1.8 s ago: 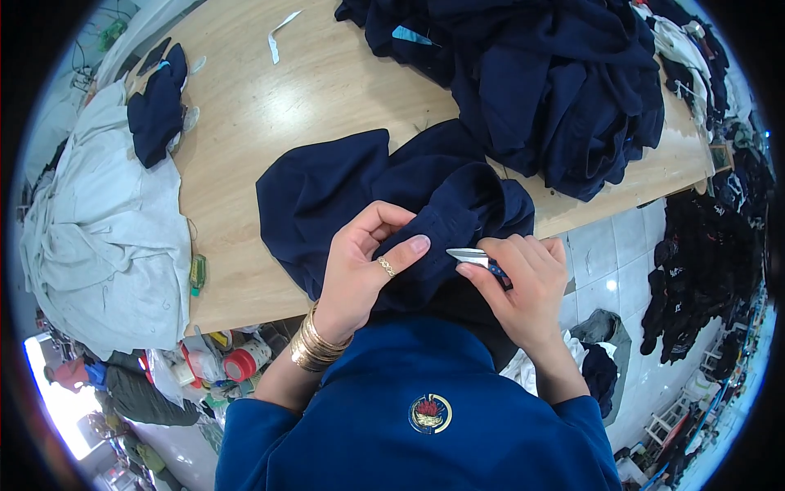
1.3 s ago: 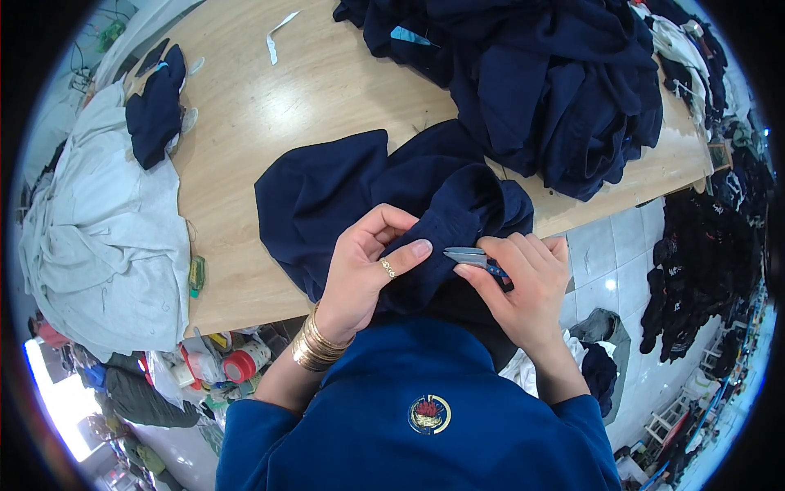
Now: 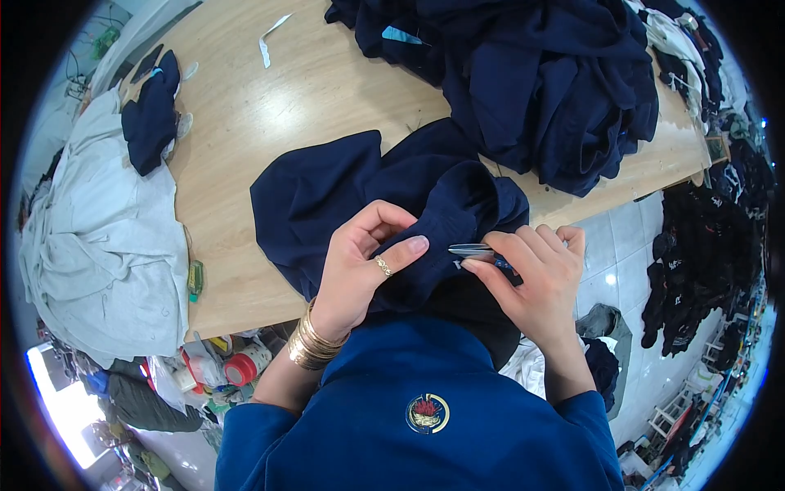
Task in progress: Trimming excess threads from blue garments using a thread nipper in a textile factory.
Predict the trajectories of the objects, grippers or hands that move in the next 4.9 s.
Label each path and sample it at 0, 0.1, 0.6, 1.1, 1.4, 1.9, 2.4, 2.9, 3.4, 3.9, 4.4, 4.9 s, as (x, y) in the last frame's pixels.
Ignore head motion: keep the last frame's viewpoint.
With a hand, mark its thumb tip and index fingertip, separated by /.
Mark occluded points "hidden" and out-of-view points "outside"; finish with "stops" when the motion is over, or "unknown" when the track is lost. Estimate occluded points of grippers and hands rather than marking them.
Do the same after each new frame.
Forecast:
blue-handled thread nipper: (487, 254) (487, 254) (485, 255) (488, 254) (485, 253) (499, 262) (503, 252) (478, 252) (473, 253) (480, 253) (466, 198) (561, 148)
navy shorts with white stripe: (383, 209) (382, 208) (384, 210) (381, 209) (381, 208) (381, 209) (379, 209) (375, 209) (379, 206) (341, 208) (354, 228) (355, 210)
left hand: (423, 246)/(416, 226) (423, 246)/(416, 226) (418, 242)/(416, 227) (414, 239)/(413, 224) (418, 242)/(413, 224) (419, 239)/(415, 224) (419, 241)/(414, 227) (410, 244)/(405, 228) (413, 245)/(406, 232) (423, 236)/(423, 223) (348, 217)/(354, 199) (188, 198)/(206, 169)
right hand: (471, 261)/(494, 246) (469, 261)/(492, 246) (464, 262)/(488, 249) (464, 262)/(488, 247) (465, 260)/(489, 248) (450, 264)/(468, 237) (471, 237)/(474, 232) (465, 265)/(484, 241) (459, 265)/(476, 245) (442, 257)/(443, 230) (453, 219)/(458, 193) (526, 171)/(508, 138)

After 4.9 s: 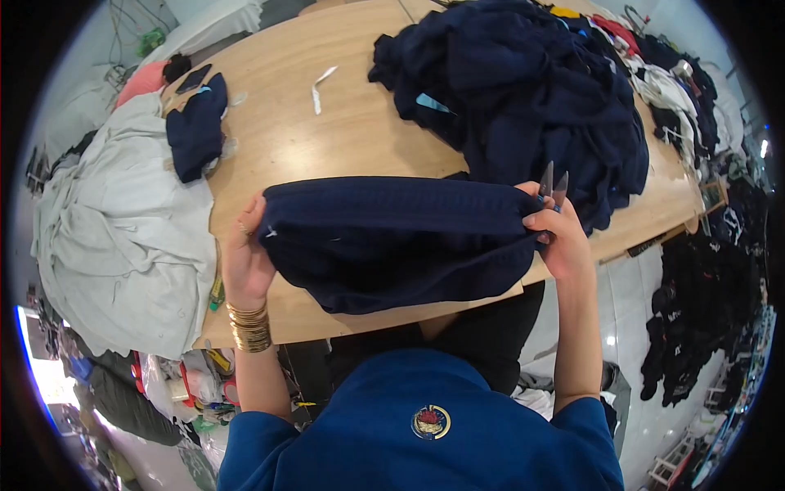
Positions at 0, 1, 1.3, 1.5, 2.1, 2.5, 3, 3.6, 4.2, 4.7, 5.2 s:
blue-handled thread nipper: (552, 199) (529, 199) (516, 178) (502, 208) (471, 221) (484, 200) (473, 254) (483, 276) (482, 274) (483, 273) (487, 287)
navy shorts with white stripe: (395, 239) (400, 246) (386, 230) (390, 245) (389, 252) (397, 249) (391, 239) (400, 243) (403, 239) (405, 239) (376, 253)
left hand: (248, 208)/(268, 188) (253, 202)/(273, 185) (257, 177)/(264, 149) (308, 222)/(307, 193) (366, 223)/(363, 213) (421, 247)/(414, 244) (421, 257)/(432, 253) (438, 263)/(442, 253) (441, 263)/(441, 257) (443, 264)/(444, 253) (456, 285)/(450, 283)
right hand: (526, 217)/(512, 193) (511, 215)/(490, 199) (493, 197)/(474, 179) (480, 213)/(477, 194) (457, 235)/(458, 217) (451, 218)/(456, 208) (441, 260)/(446, 248) (469, 285)/(489, 265) (469, 283)/(488, 266) (469, 281)/(489, 267) (460, 297)/(469, 267)

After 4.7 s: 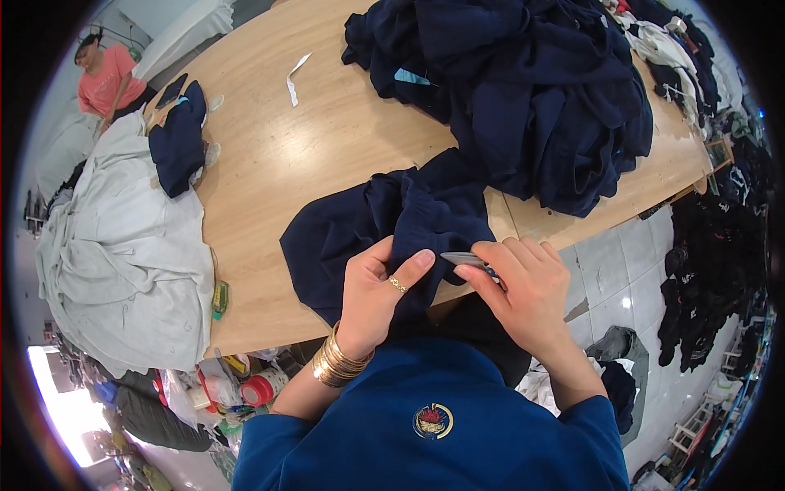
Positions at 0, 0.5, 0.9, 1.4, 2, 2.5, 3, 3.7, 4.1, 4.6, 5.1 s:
blue-handled thread nipper: (475, 261) (482, 275) (605, 137) (624, 55) (521, 37) (494, 204) (419, 242) (507, 176) (527, 181) (487, 200) (541, 219)
navy shorts with white stripe: (385, 231) (239, 303) (126, 487) (90, 423) (200, 338) (116, 239) (277, 176) (322, 177) (392, 180) (362, 172) (302, 204)
left hand: (428, 255)/(431, 241) (446, 277)/(440, 273) (327, 265)/(321, 234) (157, 161)/(156, 184) (213, 142)/(200, 138) (250, 268)/(242, 259) (334, 251)/(324, 223) (276, 217)/(288, 216) (262, 227)/(276, 227) (375, 242)/(367, 226) (310, 133)/(314, 126)
right hand: (460, 271)/(482, 253) (453, 288)/(459, 255) (567, 138)/(572, 127) (592, 42)/(596, 51) (498, 34)/(512, 52) (483, 209)/(471, 197) (422, 249)/(413, 221) (482, 176)/(481, 176) (503, 181)/(499, 182) (464, 208)/(465, 206) (503, 223)/(495, 210)

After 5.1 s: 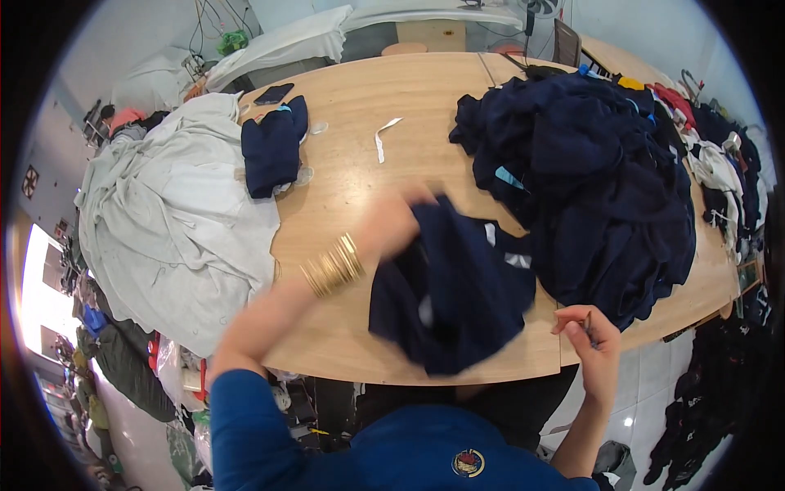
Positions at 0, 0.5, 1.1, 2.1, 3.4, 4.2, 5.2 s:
blue-handled thread nipper: (589, 330) (570, 346) (563, 352) (487, 282) (534, 298) (580, 282) (525, 323)
navy shorts with white stripe: (451, 285) (254, 110) (273, 167) stops
navy drawstring shorts with blue stripes: hidden hidden (599, 147) (368, 217) (425, 266) (428, 280) (431, 288)
left hand: (414, 201)/(418, 194) (213, 148)/(206, 134) (570, 155)/(568, 125) (252, 22)/(332, 37) (396, 287)/(395, 273) (355, 265)/(344, 280) (456, 322)/(459, 322)
right hand: (559, 328)/(556, 316) (548, 340)/(544, 334) (551, 352)/(554, 340) (476, 292)/(468, 268) (521, 291)/(527, 297) (559, 279)/(561, 277) (508, 315)/(513, 307)

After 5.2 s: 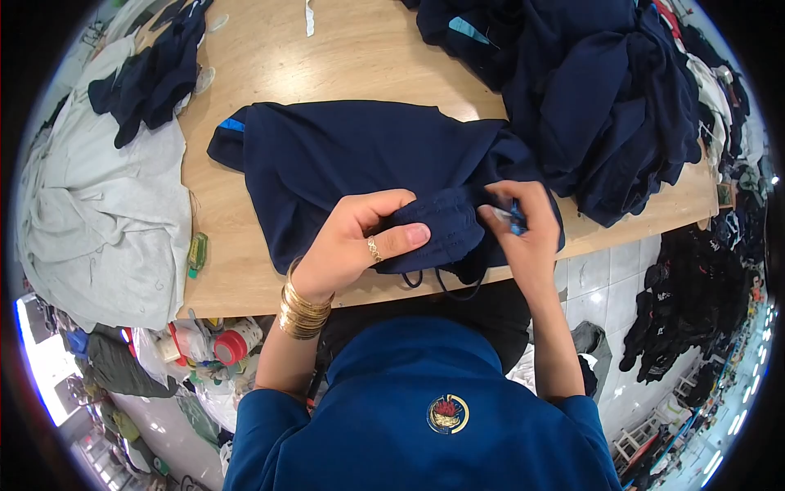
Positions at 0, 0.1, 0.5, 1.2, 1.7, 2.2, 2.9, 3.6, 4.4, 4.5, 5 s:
blue-handled thread nipper: (512, 218) (539, 236) (502, 282) (453, 251) (455, 251) (491, 267) (489, 267) (486, 271) (485, 268) (486, 271) (485, 276)
navy drawstring shorts with blue stripes: (380, 178) (378, 182) (387, 186) (444, 195) (436, 190) (398, 191) (385, 191) stops
left hand: (422, 232)/(425, 229) (423, 235)/(425, 233) (435, 243)/(426, 244) (392, 217)/(390, 199) (380, 213)/(377, 188) (433, 247)/(422, 250) (440, 249)/(432, 253) unknown
right hand: (488, 207)/(495, 197) (500, 220)/(510, 204) (452, 271)/(465, 257) (440, 266)/(464, 235) (442, 270)/(470, 250) (473, 280)/(501, 258) (468, 286)/(493, 255) (476, 283)/(489, 258) (474, 279)/(490, 259) (473, 281)/(491, 261) (474, 288)/(492, 264)

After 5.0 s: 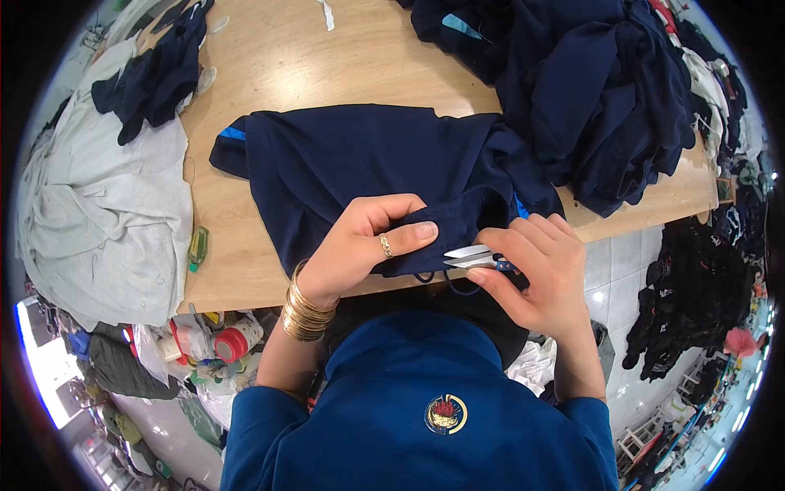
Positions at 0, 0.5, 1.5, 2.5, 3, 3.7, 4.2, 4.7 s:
blue-handled thread nipper: (485, 258) (480, 254) (484, 241) (485, 241) (484, 246) (479, 250) (495, 233) (501, 290)
left hand: (434, 226)/(432, 238) (435, 223)/(435, 236) (433, 233)/(429, 241) (432, 236)/(422, 251) (431, 234)/(421, 247) unknown
right hand: (473, 270)/(491, 245) (470, 267)/(485, 244) (476, 256)/(491, 230) (466, 259)/(481, 235) (475, 256)/(492, 236) (469, 261)/(487, 240) (471, 247)/(479, 218) (483, 242)/(487, 237)

